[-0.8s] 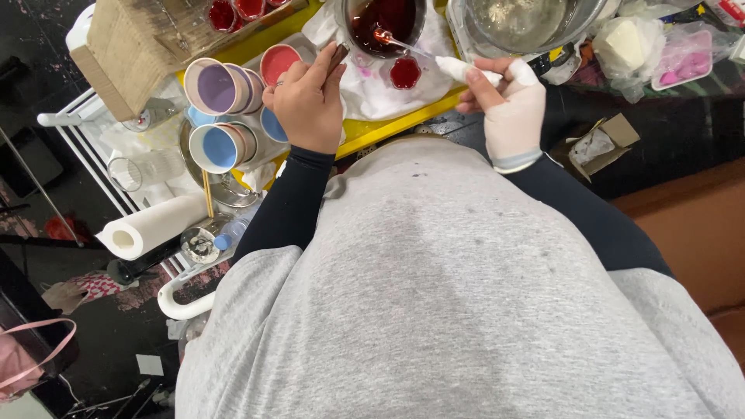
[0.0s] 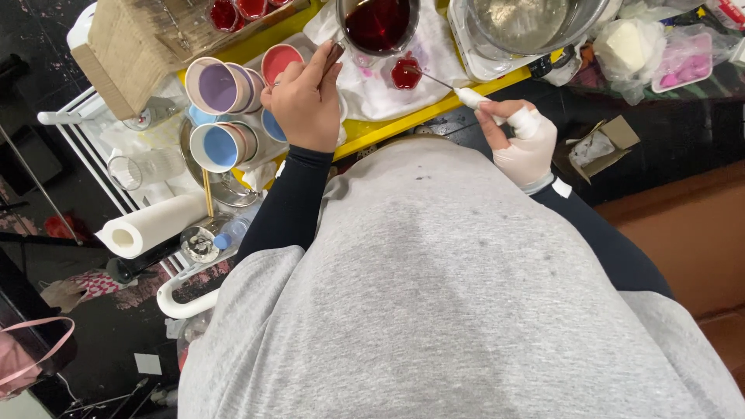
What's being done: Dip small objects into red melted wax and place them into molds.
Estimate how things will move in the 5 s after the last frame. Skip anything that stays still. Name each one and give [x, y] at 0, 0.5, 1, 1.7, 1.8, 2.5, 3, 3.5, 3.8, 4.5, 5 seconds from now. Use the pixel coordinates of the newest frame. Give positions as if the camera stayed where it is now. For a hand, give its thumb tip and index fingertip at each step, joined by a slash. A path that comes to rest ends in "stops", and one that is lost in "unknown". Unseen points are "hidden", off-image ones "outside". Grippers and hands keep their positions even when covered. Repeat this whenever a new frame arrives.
small steel saucepan with wooden handle: [377, 19] [378, 20] [380, 18] [381, 18] [381, 17] [379, 15] [379, 17] [382, 23] [379, 25] [381, 23] [426, 5]
metal spoon with white wrapped handle: [459, 92] [451, 51] [426, 59] [460, 88] [460, 89] [423, 48] [431, 51] [463, 89] [461, 97] [463, 105] [597, 19]
left hand: [336, 64]/[329, 42] [337, 66]/[331, 44] [337, 66]/[330, 47] [338, 63]/[330, 42] [338, 63]/[330, 41] [338, 65]/[330, 44] [340, 64]/[332, 43] [341, 64]/[333, 42] [340, 63]/[333, 42] [340, 65]/[333, 45] [364, 45]/[353, 21]
right hand: [480, 112]/[486, 106] [470, 74]/[479, 63] [456, 67]/[459, 60] [479, 107]/[486, 98] [479, 108]/[486, 100] [441, 58]/[448, 47] [465, 63]/[468, 54] [495, 102]/[497, 94] [487, 112]/[492, 103] [482, 125]/[488, 118] [640, 44]/[649, 38]

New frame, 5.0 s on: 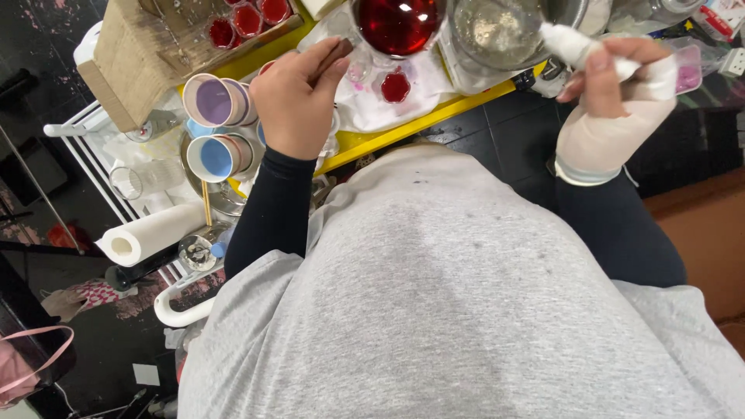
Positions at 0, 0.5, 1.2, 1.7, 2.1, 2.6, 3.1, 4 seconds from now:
small steel saucepan with wooden handle: [397, 21] outside outside outside outside stops
metal spoon with white wrapped handle: [553, 35] outside outside outside outside outside outside hidden
left hand: [345, 59]/[334, 36] [442, 19]/outside [449, 19]/[443, 8] [452, 28]/[446, 9] [456, 21]/outside [414, 7]/outside [367, 55]/[348, 32] [376, 111]/[372, 88]
right hand: [603, 57]/[611, 52] [634, 17]/[650, 13] outside outside outside outside [592, 33]/[604, 36] [434, 88]/[465, 54]

